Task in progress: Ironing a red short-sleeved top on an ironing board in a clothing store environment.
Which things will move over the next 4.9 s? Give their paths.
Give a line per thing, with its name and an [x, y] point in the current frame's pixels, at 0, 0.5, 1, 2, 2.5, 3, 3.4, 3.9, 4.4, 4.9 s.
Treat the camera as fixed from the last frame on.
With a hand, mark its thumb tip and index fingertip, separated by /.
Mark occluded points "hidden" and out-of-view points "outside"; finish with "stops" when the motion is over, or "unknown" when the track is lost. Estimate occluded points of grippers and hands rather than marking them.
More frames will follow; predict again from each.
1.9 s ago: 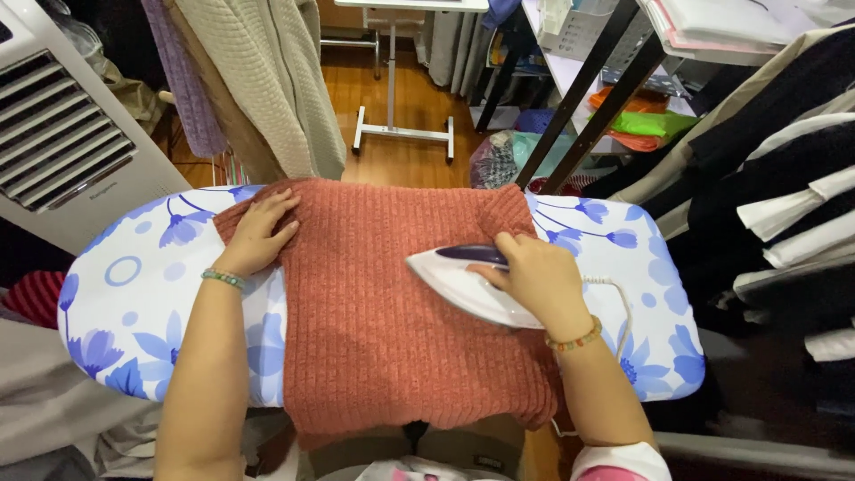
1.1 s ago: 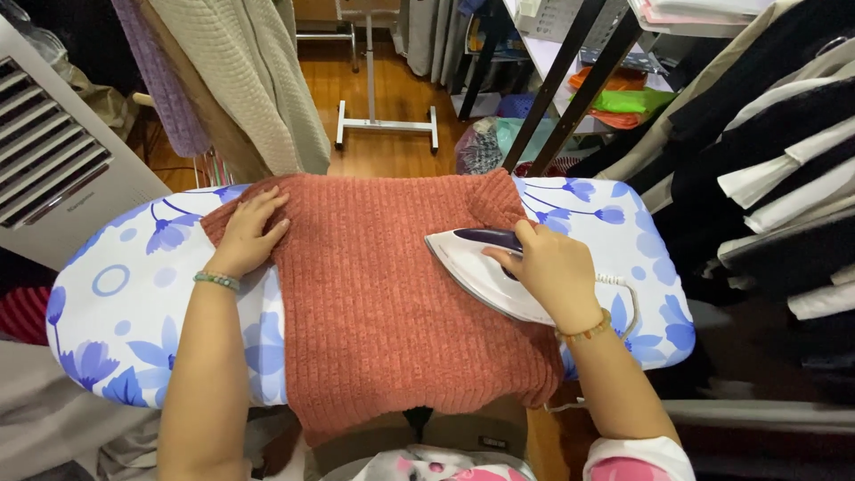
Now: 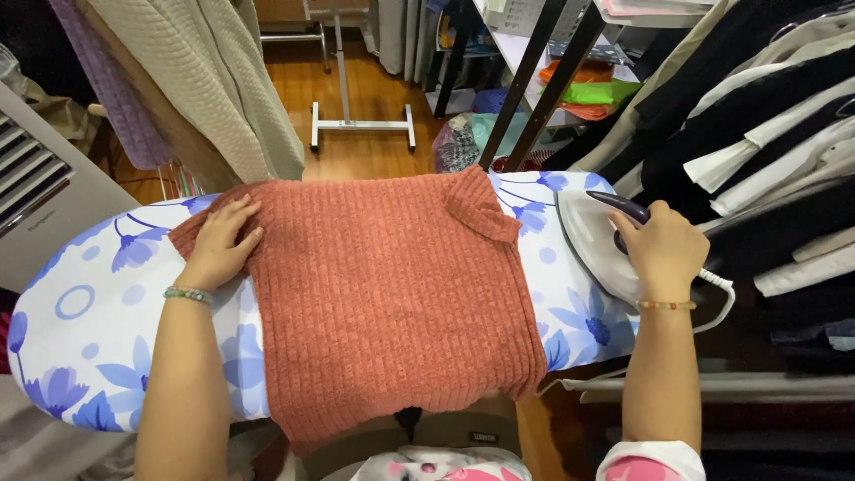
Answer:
white and purple iron: [612, 243] [637, 254] [637, 254] [610, 220] [479, 238] [482, 227] [484, 220] [485, 236] stops
right hand: [609, 214]/[650, 231] [516, 214]/[538, 185] [531, 192]/[533, 189] [605, 199]/[647, 209] [464, 226]/[493, 208] [465, 213]/[498, 196] [462, 196]/[499, 192] [462, 216]/[497, 208] [466, 216]/[498, 209] [467, 205]/[498, 207]

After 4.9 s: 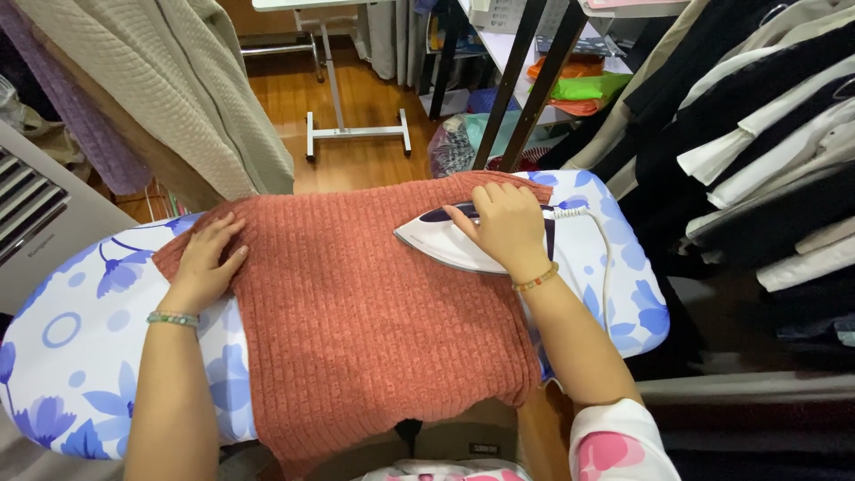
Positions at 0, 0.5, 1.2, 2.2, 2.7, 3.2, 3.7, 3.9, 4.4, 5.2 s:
white and purple iron: [470, 238] [468, 244] [460, 252] [451, 273] [447, 260] [384, 266] [374, 268] [376, 280] [376, 289] [362, 285]
right hand: [450, 210]/[481, 210] [450, 211]/[477, 217] [444, 222]/[469, 227] [438, 246]/[462, 248] [436, 226]/[461, 235] [354, 226]/[383, 227] [352, 248]/[374, 246] [352, 260]/[375, 255] [360, 267]/[379, 264] [346, 261]/[362, 263]

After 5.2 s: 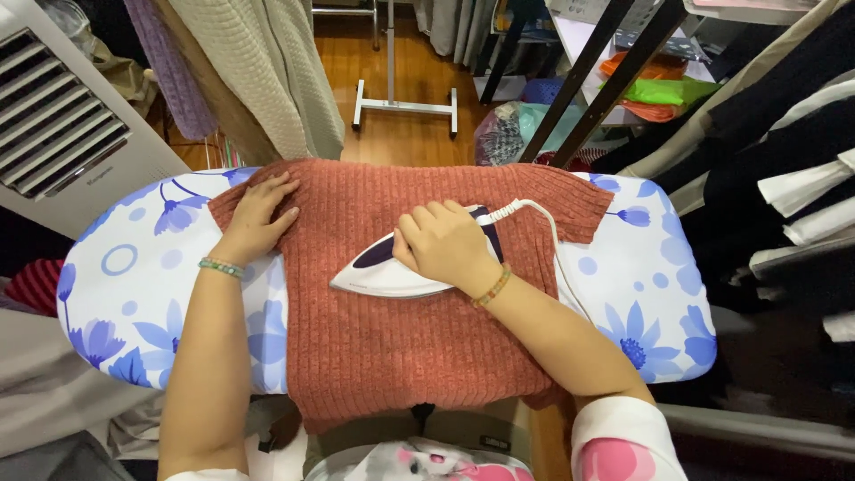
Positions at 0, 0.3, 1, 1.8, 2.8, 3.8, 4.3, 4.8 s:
white and purple iron: [412, 261] [399, 268] [367, 263] [358, 288] [366, 276] [359, 313] [412, 218] [396, 247]
right hand: [399, 234]/[414, 239] [381, 242]/[398, 244] [341, 236]/[360, 239] [327, 270]/[347, 269] [339, 254]/[360, 252] [327, 301]/[348, 293] [392, 187]/[409, 190] [373, 225]/[390, 223]

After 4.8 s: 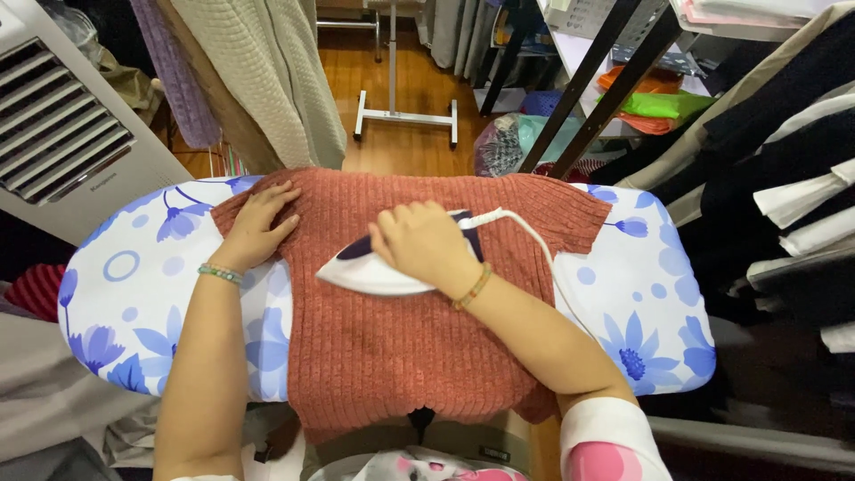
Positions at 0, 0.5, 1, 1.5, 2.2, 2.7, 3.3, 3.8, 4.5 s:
white and purple iron: [397, 258] [368, 319] [435, 222] [438, 256] [460, 311] [481, 304] [510, 329] [683, 254] [724, 274]
left hand: [299, 217]/[303, 191] [300, 216]/[303, 191] [315, 239]/[300, 187] [315, 238]/[301, 190] [314, 235]/[300, 189] [315, 235]/[301, 190] [311, 227]/[301, 189] stops
right hand: [374, 236]/[391, 234] [339, 301]/[360, 296] [424, 180]/[441, 191] [430, 219]/[450, 229] [457, 280]/[474, 288] [482, 273]/[500, 285] [520, 295]/[537, 313] [765, 250]/[741, 267] [779, 313]/[747, 317]

